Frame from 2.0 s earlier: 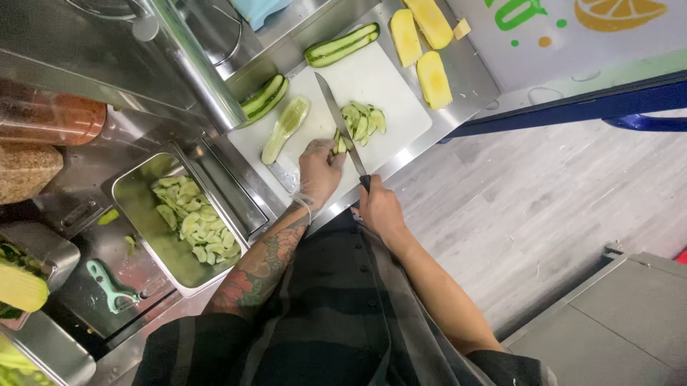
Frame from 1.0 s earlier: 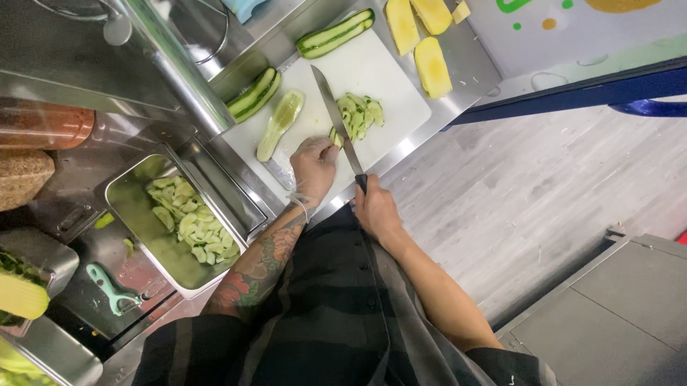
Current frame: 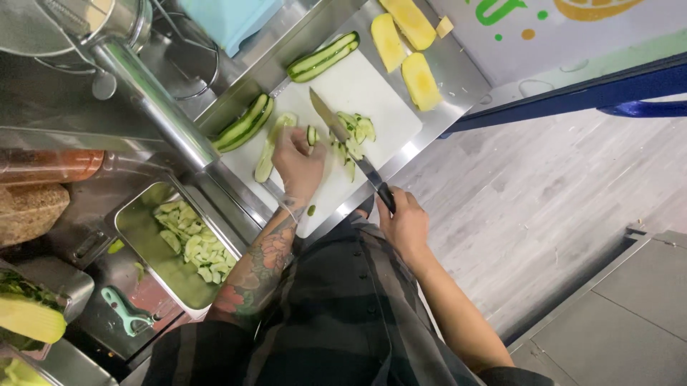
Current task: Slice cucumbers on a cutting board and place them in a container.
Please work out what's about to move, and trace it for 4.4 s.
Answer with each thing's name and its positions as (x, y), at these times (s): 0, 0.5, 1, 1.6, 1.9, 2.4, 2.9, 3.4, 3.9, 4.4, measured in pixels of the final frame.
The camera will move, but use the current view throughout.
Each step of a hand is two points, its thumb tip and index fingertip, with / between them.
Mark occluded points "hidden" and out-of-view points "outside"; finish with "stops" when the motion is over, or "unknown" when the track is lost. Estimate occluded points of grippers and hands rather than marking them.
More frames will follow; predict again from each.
black-handled knife: (355, 153) (366, 172) (424, 194) (377, 175) (369, 195) (340, 198) (239, 230) (228, 243) (294, 198) (387, 185)
first pile of cucumber slices: (355, 133) (363, 139) (357, 138) (349, 129) (351, 128) (306, 149) (176, 215) (175, 223) hidden hidden
small cucumber end piece: (311, 135) (390, 70) stops
left hand: (320, 143)/(306, 137) (383, 135)/(379, 111) (359, 138)/(353, 107) (386, 146)/(372, 117) (370, 135)/(362, 119) (318, 143)/(311, 130) (229, 253)/(187, 223) (186, 232)/(164, 226) (192, 212)/(177, 213) (362, 144)/(350, 137)
right hand: (379, 199)/(387, 190) (394, 208)/(400, 193) (455, 232)/(462, 218) (384, 212)/(385, 224) (376, 222)/(374, 232) (362, 231)/(370, 236) (286, 258)/(299, 250) (278, 267)/(291, 259) (337, 240)/(348, 236) (404, 229)/(406, 241)

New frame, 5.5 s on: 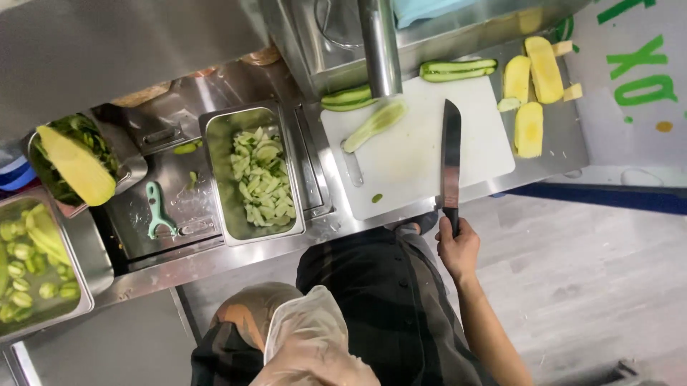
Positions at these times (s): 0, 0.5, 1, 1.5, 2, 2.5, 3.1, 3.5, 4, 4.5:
black-handled knife: (451, 172) (452, 186) (438, 167) (429, 155) (425, 154) (425, 150) (422, 154) (426, 150) (424, 148) (428, 142)
striped cucumber half: (375, 125) (378, 113) (414, 147) (419, 143) (414, 145) stops
right hand: (443, 214)/(442, 227) (439, 233)/(445, 230) (434, 217)/(447, 207) (428, 211)/(444, 202) (427, 212)/(439, 210) (426, 208)/(440, 208) (423, 207)/(435, 207) (425, 207)/(436, 208) (426, 202)/(436, 202) (426, 198)/(437, 198)

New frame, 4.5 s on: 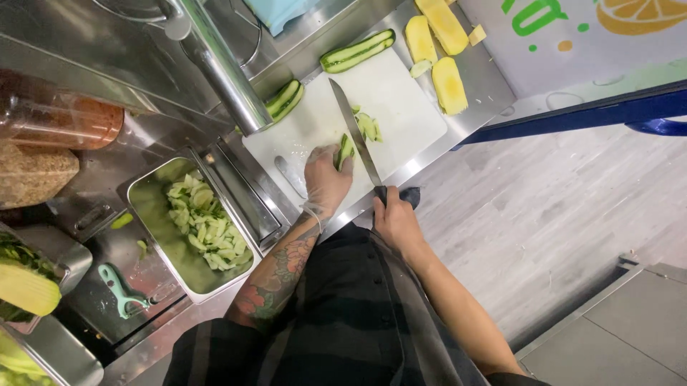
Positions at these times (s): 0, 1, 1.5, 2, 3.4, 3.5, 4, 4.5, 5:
black-handled knife: (360, 144) (357, 144) (357, 143) (356, 142) (336, 149) (339, 150) (349, 136) (350, 134) (351, 129)
striped cucumber half: (345, 151) (345, 152) (345, 157) (343, 153) (324, 160) (329, 160) (339, 150) (342, 147) (343, 145)
left hand: (349, 158)/(339, 147) (347, 158)/(339, 146) (346, 171)/(338, 158) (346, 165)/(338, 152) (331, 172)/(329, 162) (334, 171)/(332, 162) (343, 164)/(337, 147) stops
right hand: (374, 199)/(385, 195) (371, 198)/(381, 195) (368, 197)/(379, 194) (368, 197)/(377, 194) (350, 202)/(360, 199) (351, 203)/(361, 200) (363, 189)/(374, 186) stops

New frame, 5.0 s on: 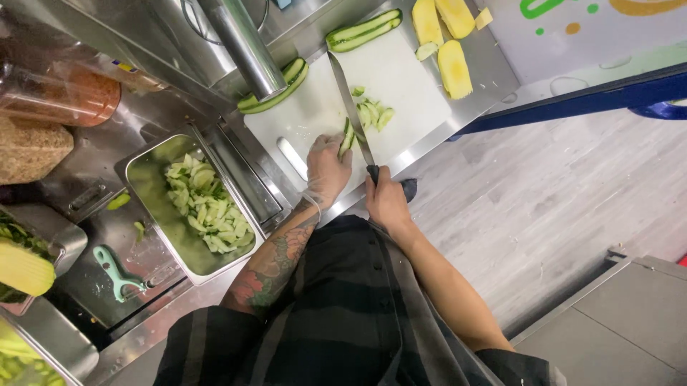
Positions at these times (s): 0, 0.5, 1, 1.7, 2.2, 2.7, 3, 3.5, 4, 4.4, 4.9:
black-handled knife: (355, 122) (355, 123) (372, 118) (404, 143) (440, 160) (388, 161) (386, 164) (320, 181) (258, 191) (263, 192) (262, 201)
striped cucumber half: (347, 138) (346, 141) (334, 129) (423, 33) stops
second pile of cucumber slices: (372, 113) (372, 113) (372, 113) (379, 119) (385, 125) (374, 113) (339, 122) (262, 141) (193, 183) (191, 179) hidden
left hand: (348, 154)/(343, 136) (346, 154)/(342, 138) (345, 136)/(338, 129) (420, 154)/(424, 118) (390, 137)/(374, 95) (392, 124)/(384, 104) (388, 118)/(382, 102) (279, 139)/(269, 124) (239, 208)/(204, 176) (211, 195)/(182, 177) (211, 189)/(202, 184)
right hand: (366, 179)/(378, 178) (367, 179)/(378, 179) (380, 182)/(389, 179) (416, 200)/(431, 184) (444, 213)/(451, 202) (395, 205)/(386, 208) (398, 207)/(393, 218) (359, 214)/(365, 222) (306, 216)/(315, 212) (312, 218)/(321, 214) (313, 225)/(324, 224)

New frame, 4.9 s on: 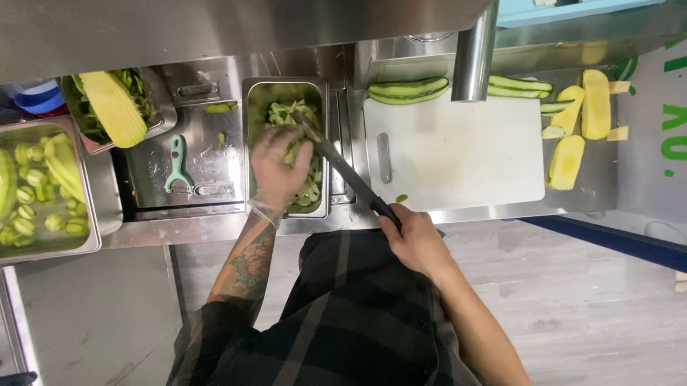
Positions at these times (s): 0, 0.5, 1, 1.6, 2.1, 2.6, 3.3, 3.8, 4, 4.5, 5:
black-handled knife: (348, 174) (416, 186) (454, 205) (490, 145) (470, 135) (463, 138) (441, 152) (469, 216) (469, 205) (481, 168) (474, 165)
whole striped cucumber: (408, 90) (408, 90) (415, 105) (464, 159) (465, 159) (468, 159) (459, 141) (436, 113) (446, 124) (460, 165) (456, 165)
left hand: (308, 140)/(302, 132) (300, 133)/(286, 141) (403, 124)/(386, 99) (469, 175)/(467, 142) (464, 176)/(472, 146) (460, 171)/(463, 149) (466, 155)/(465, 122) (434, 128)/(429, 100) (442, 140)/(440, 124) (443, 187)/(447, 159) (432, 185)/(442, 162)
right hand: (382, 218)/(389, 222) (429, 242)/(429, 241) (447, 257)/(451, 256) (463, 212)/(473, 209) (454, 206)/(468, 200) (448, 205)/(461, 204) (438, 203)/(447, 208) (454, 262)/(460, 265) (453, 250)/(459, 251) (464, 220)/(477, 215) (459, 217)/(467, 220)

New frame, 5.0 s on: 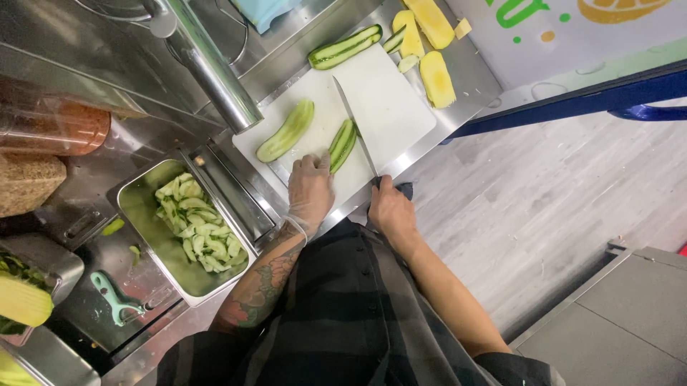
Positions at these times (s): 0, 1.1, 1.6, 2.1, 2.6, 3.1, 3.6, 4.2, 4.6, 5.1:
left hand: (331, 177)/(326, 152) (330, 175)/(327, 151) (331, 174)/(326, 150) (333, 172)/(328, 148) (334, 168)/(327, 145) (338, 167)/(330, 141) (339, 164)/(330, 140) stops

